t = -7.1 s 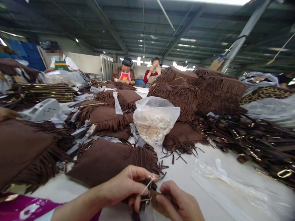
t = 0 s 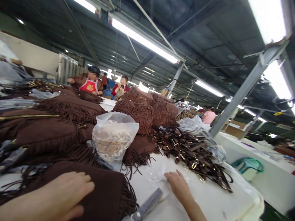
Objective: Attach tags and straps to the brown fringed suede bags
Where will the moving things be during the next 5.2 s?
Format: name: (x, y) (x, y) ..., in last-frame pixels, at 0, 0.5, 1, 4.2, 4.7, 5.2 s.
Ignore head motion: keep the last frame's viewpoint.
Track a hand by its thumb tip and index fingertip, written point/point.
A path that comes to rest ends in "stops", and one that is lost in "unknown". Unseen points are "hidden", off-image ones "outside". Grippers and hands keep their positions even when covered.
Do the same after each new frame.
brown fringed suede bag: (88, 190) (85, 182) stops
bunch of clear plastic sleeves: (162, 177) (157, 167) (157, 163) hidden (146, 171) (146, 171)
left hand: (76, 210)/(89, 195) (140, 166)/(143, 168) (138, 165)/(142, 168) outside unknown
right hand: (172, 180)/(164, 178) (170, 163)/(168, 158) (165, 165)/(163, 160) unknown

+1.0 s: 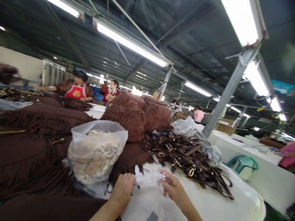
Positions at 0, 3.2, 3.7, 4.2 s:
bunch of clear plastic sleeves: (149, 179) hidden (136, 192) (136, 192)

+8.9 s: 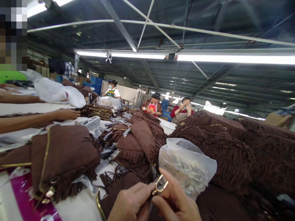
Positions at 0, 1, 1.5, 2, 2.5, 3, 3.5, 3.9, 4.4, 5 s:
brown fringed suede bag: (121, 192) (121, 192) outside outside (149, 220) outside outside outside outside (143, 220)
brown strap with gold clasp: (157, 188) hidden hidden hidden hidden hidden hidden outside outside outside
left hand: (147, 206)/(161, 194) outside outside outside outside outside outside outside outside outside

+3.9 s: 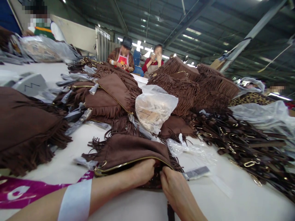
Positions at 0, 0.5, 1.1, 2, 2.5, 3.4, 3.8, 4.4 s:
brown fringed suede bag: (133, 155) (126, 154) (126, 152) (130, 156) stops
brown strap with gold clasp: (171, 212) (161, 207) (157, 194) (156, 199) (159, 199) (159, 202) stops
left hand: (155, 166)/(164, 166) (156, 170)/(159, 177) (159, 174)/(158, 172) (157, 188)/(162, 191) (159, 176)/(160, 178) (157, 180)/(161, 187) stops
right hand: (164, 172)/(161, 180) (166, 161)/(161, 162) (163, 144)/(155, 148) (163, 174)/(158, 176) (168, 172)/(163, 178) (166, 179)/(162, 187) stops

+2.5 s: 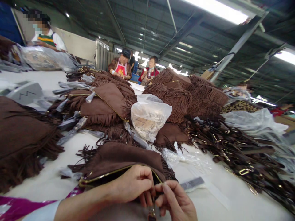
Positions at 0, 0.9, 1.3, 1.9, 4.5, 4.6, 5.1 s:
brown fringed suede bag: (122, 165) (124, 165) (124, 165) (124, 165) (127, 173) (128, 175) (129, 180)
left hand: (153, 188)/(153, 190) (151, 193)/(155, 200) (152, 192)/(155, 200) (152, 191)/(154, 199) (102, 194)/(113, 189) (99, 189)/(110, 185) (64, 197)/(67, 198)
right hand: (162, 184)/(157, 189) (160, 191)/(156, 200) (158, 190)/(154, 200) (158, 190)/(154, 201) outside outside unknown

